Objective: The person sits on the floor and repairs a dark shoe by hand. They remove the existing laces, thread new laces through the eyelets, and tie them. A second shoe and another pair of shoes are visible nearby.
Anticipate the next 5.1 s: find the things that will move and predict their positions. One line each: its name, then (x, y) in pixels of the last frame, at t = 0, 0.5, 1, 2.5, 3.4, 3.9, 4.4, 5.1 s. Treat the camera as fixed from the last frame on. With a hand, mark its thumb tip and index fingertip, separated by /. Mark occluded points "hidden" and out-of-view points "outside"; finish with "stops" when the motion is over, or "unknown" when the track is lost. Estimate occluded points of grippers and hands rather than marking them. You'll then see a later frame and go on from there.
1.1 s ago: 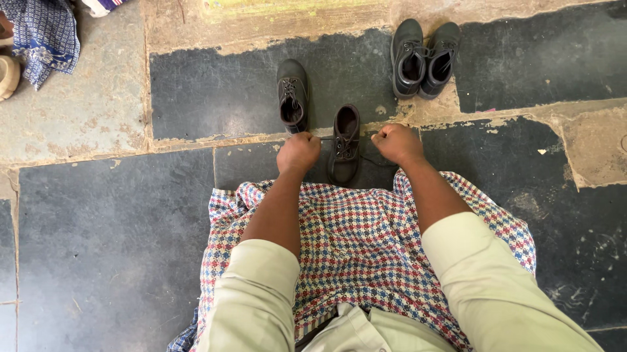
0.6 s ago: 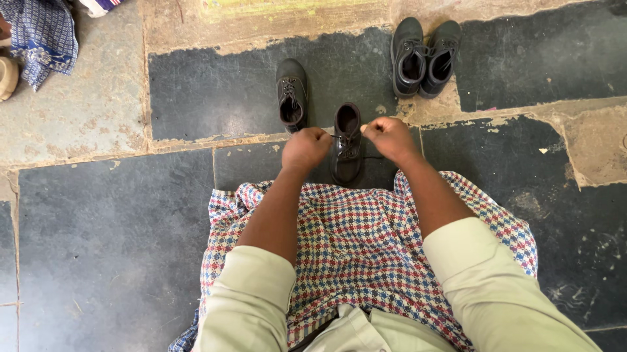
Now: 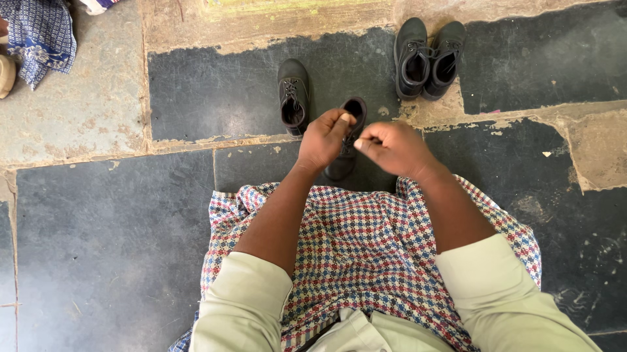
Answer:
black lace-up shoe: (347, 140) (347, 154) (345, 154) (347, 152) (346, 151) (350, 149) stops
left hand: (346, 119)/(351, 125) (353, 118)/(356, 124) (329, 145)/(331, 146) (350, 143)/(348, 147) stops
right hand: (357, 146)/(362, 145) (353, 157)/(354, 157) (361, 146)/(362, 143) (367, 124)/(367, 125) (357, 160)/(363, 144) (353, 151)/(363, 134) (355, 143)/(354, 138) (352, 152)/(358, 147)

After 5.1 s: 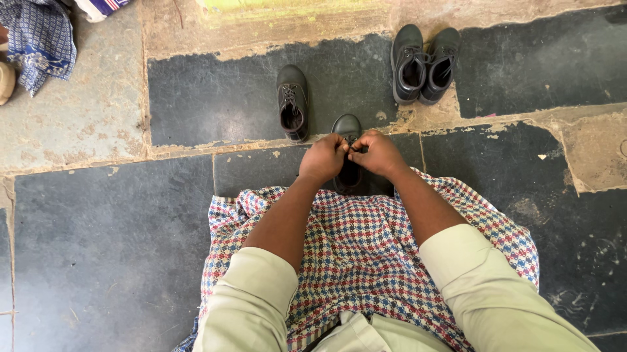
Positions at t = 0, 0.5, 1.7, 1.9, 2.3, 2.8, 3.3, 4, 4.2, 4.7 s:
left hand: (346, 146)/(341, 149) (337, 150)/(334, 150) stops
right hand: (349, 156)/(355, 151) (365, 148)/(364, 147) (397, 108)/(399, 118) (393, 110)/(396, 119) (358, 154)/(370, 141) (357, 157)/(361, 140) stops

